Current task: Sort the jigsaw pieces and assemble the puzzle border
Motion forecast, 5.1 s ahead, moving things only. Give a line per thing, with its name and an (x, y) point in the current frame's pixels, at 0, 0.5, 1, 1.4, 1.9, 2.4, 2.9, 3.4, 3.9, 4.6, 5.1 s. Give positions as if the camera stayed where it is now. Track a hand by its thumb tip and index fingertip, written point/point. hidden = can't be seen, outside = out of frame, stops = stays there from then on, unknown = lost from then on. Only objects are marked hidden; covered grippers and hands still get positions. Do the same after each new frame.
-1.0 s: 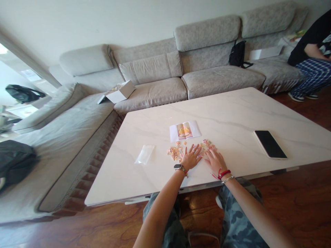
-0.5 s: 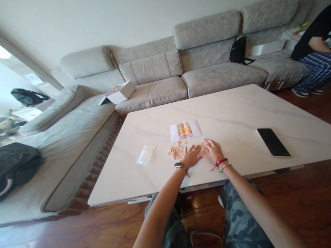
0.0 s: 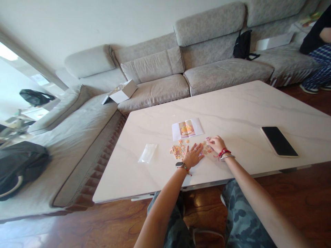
left hand: (204, 156)/(204, 147) (205, 159)/(205, 150) (204, 158)/(203, 147) (183, 155)/(180, 145) (174, 158)/(169, 150) (183, 161)/(172, 151) (180, 158)/(174, 148) (187, 161)/(178, 149) (184, 161)/(174, 149) (182, 160)/(176, 149) (182, 165)/(178, 152)
right hand: (208, 142)/(209, 144) (211, 145)/(206, 142) (211, 145)/(206, 142) (212, 143)/(208, 141) (209, 144)/(205, 142) (201, 154)/(196, 148) (184, 157)/(184, 145) (196, 153)/(195, 144) (184, 156)/(183, 143) (183, 154)/(180, 145) (184, 153)/(181, 146)

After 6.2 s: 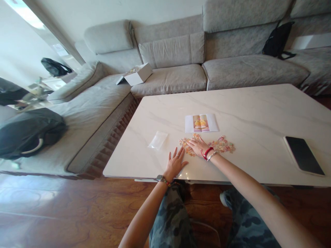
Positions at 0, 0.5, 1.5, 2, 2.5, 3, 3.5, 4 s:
left hand: (187, 162)/(185, 150) (187, 160)/(187, 149) (186, 153)/(183, 142) (186, 148)/(185, 139) (187, 151)/(186, 141) (186, 154)/(182, 143) (184, 155)/(181, 144) (181, 152)/(179, 144)
right hand: (193, 147)/(186, 144) (191, 149)/(183, 147) (191, 152)/(191, 143) (191, 148)/(191, 140) (191, 149)/(189, 141) (194, 154)/(192, 145) (198, 150)/(195, 142) (200, 148)/(197, 138)

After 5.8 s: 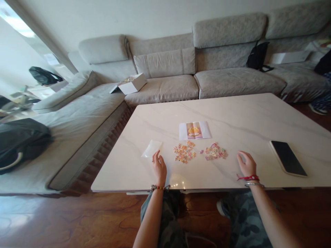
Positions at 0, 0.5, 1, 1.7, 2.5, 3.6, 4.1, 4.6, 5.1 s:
left hand: (160, 156)/(160, 150) (162, 157)/(163, 152) (163, 157)/(163, 152) (163, 158)/(164, 153) (181, 163)/(174, 150) (184, 156)/(179, 145) (179, 164)/(176, 152) (183, 167)/(180, 156) (186, 166)/(185, 154)

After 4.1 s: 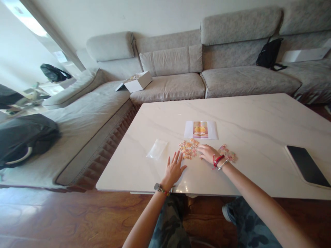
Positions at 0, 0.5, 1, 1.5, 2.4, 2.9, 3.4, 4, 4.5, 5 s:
pile of pink and tan jigsaw pieces: (224, 154) (224, 154) (224, 154) (224, 154) (224, 154) (224, 154) (224, 154) (223, 155) (219, 154) (216, 157)
left hand: (186, 166)/(183, 153) (189, 169)/(187, 157) (193, 168)/(192, 156) (192, 165)/(191, 153) (188, 157)/(184, 145) (184, 149)/(181, 141) (187, 144)/(187, 138) (193, 162)/(191, 152) (216, 170)/(216, 159) (205, 156)/(207, 153)
right hand: (200, 156)/(197, 153) (199, 160)/(195, 155) (193, 155)/(192, 145) (195, 147)/(195, 139) (201, 149)/(199, 141) (194, 151)/(194, 140) (206, 153)/(206, 141) (231, 162)/(234, 150) (218, 161)/(218, 149) (220, 152)/(215, 147)

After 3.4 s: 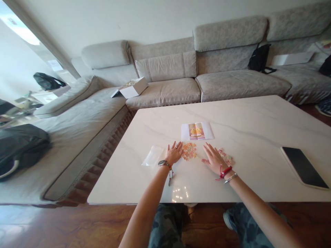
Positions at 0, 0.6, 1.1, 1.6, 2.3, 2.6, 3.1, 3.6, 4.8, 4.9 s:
pile of pink and tan jigsaw pieces: (221, 158) (220, 159) (216, 159) (213, 163) (213, 167) (214, 167) (214, 167) (217, 166) (220, 163) (221, 164)
left hand: (183, 150)/(183, 144) (190, 169)/(188, 158) (214, 177)/(214, 164) (203, 162)/(204, 158) (202, 165)/(204, 165) (204, 165)/(205, 166) (203, 167)/(203, 164) (204, 166)/(203, 168) (216, 172)/(213, 160) (216, 171)/(214, 160)
right hand: (203, 159)/(203, 146) (228, 167)/(231, 155) (216, 166)/(215, 154) (217, 157)/(212, 152) (215, 159)/(211, 158) (217, 157)/(213, 158) (217, 157)/(215, 158) (222, 155)/(220, 156) (230, 160)/(229, 159) (229, 161)/(229, 160)

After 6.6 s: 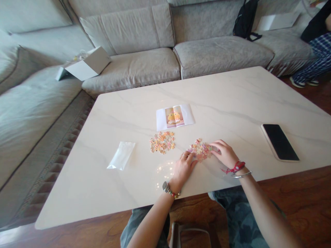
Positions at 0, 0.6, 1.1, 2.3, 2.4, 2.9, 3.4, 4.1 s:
pile of pink and tan jigsaw pieces: (200, 149) (200, 149) (201, 149) (198, 150) (199, 150) (202, 149) (200, 149) (201, 143)
left hand: (196, 161)/(196, 156) (194, 160)/(195, 159) (193, 160)/(195, 152) (192, 160)/(193, 153) (193, 161)/(194, 154) (194, 163)/(198, 158) (203, 174)/(205, 157) (203, 160)/(205, 146)
right hand: (211, 151)/(208, 146) (215, 152)/(214, 150) (212, 151)/(208, 145) (201, 148)/(200, 151) (207, 147)/(206, 150) (217, 147)/(215, 145) (210, 150)/(205, 142) (207, 145)/(201, 136)

